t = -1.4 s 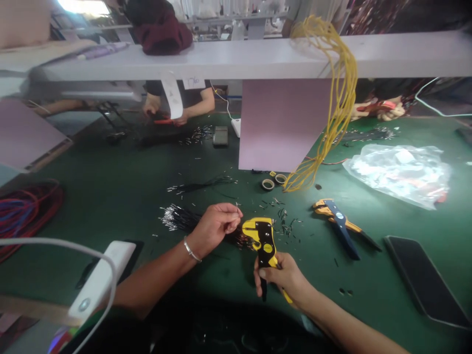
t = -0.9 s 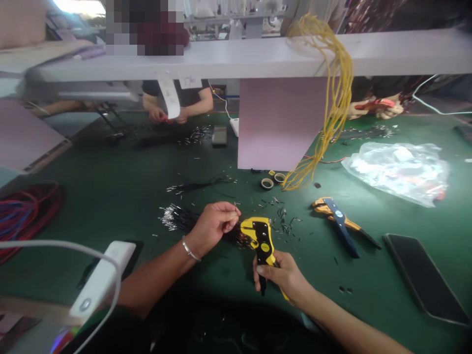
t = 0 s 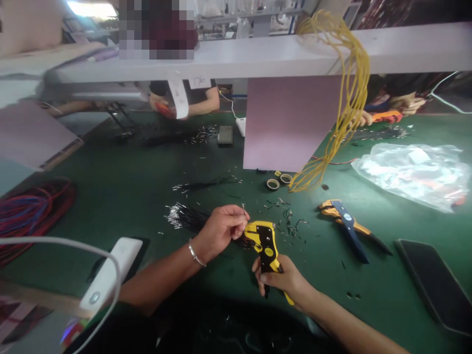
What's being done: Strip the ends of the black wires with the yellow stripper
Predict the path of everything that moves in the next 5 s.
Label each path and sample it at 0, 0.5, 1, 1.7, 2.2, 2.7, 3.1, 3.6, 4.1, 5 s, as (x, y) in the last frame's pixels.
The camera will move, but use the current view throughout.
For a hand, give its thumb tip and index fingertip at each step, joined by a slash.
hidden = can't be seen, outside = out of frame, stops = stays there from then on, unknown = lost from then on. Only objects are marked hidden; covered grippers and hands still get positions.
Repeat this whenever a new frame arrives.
yellow and black wire stripper: (269, 254) (280, 244) (273, 251) (271, 253) (268, 256) (271, 252) (269, 249) (270, 254) (267, 253) (271, 251)
right hand: (255, 275)/(254, 271) (264, 263)/(264, 261) (262, 276)/(256, 267) (259, 276)/(258, 274) (256, 279)/(257, 277) (259, 271)/(260, 272) (259, 268)/(260, 269) (258, 274)/(259, 275) (258, 275)/(260, 276) (260, 270)/(260, 271)

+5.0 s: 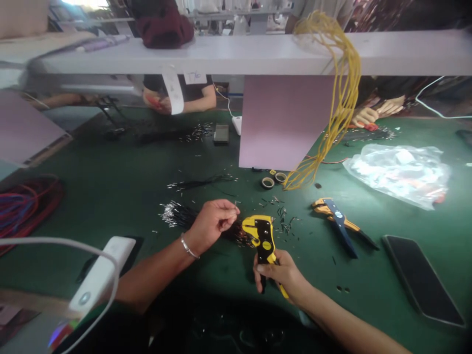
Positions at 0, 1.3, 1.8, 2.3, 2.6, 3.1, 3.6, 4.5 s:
yellow and black wire stripper: (266, 248) (265, 251) (266, 244) (268, 243) (270, 245) (287, 228) (273, 241) (269, 247)
small bunch of black wires: (236, 207) (236, 208) (236, 210) (242, 219) (238, 208) (241, 216) (238, 209) (238, 210)
left hand: (239, 214)/(237, 216) (237, 215)/(236, 215) (240, 214)/(239, 215) (246, 225)/(245, 225) (237, 213)/(236, 214) (243, 224)/(241, 224) (239, 215)/(239, 215) (239, 218)/(239, 216)
right hand: (256, 267)/(256, 268) (255, 267)/(257, 270) (257, 262)/(258, 265) (256, 258)/(258, 262) (257, 261)/(258, 264) (272, 240)/(274, 245) (262, 257)/(260, 257) (257, 265)/(258, 265)

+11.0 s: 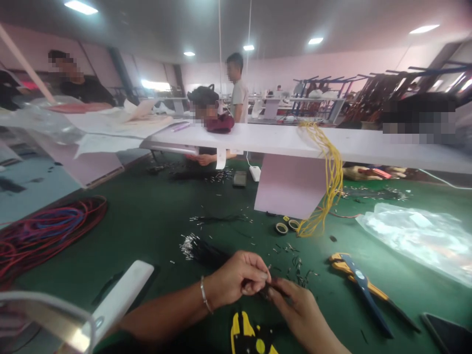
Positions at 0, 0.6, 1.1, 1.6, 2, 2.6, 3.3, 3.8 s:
small bunch of black wires: (268, 273) (276, 289) (282, 302) (282, 300) (276, 279) (275, 277) (284, 294) (282, 290)
left hand: (266, 279)/(266, 278) (276, 312)/(274, 303) (280, 310)/(279, 308) (281, 303)/(279, 304) (274, 280)/(273, 281) (275, 278)/(275, 280) (285, 296)/(285, 299) (281, 288)/(281, 290)

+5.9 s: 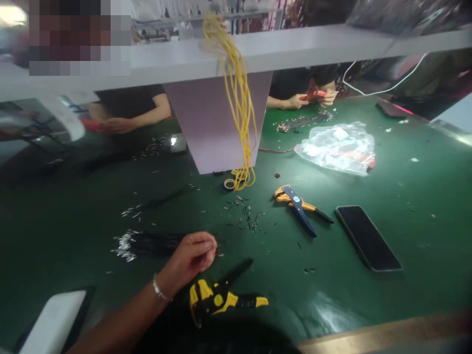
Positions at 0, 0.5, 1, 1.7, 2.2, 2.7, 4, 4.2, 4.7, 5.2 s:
yellow and black wire stripper: (220, 300) (220, 300) (220, 300) (219, 306) (250, 268) (230, 252) (229, 276) stops
small bunch of black wires: (216, 244) (215, 250) (212, 248) (195, 240) (179, 240) (180, 239) (186, 238) (188, 238) stops
left hand: (215, 244)/(216, 250) (215, 253)/(216, 255) (213, 253)/(213, 251) (198, 247)/(201, 248) (180, 245)/(183, 249) (183, 242)/(186, 244) (187, 242)/(187, 247) (189, 242)/(188, 247) stops

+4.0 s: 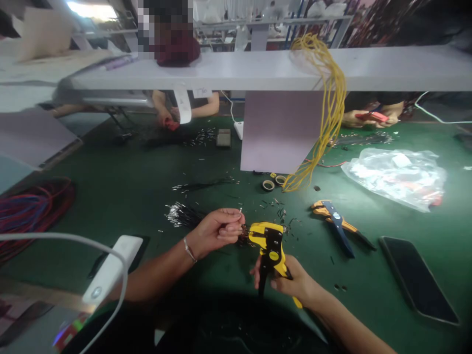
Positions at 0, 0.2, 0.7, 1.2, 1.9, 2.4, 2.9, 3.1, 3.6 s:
right hand: (270, 286)/(259, 272) (269, 285)/(258, 274) (268, 285)/(257, 273) (268, 286)/(259, 276) (267, 282)/(263, 278) (267, 285)/(262, 280) (260, 284)/(259, 282) (259, 284)/(258, 281) (259, 273)/(260, 273)

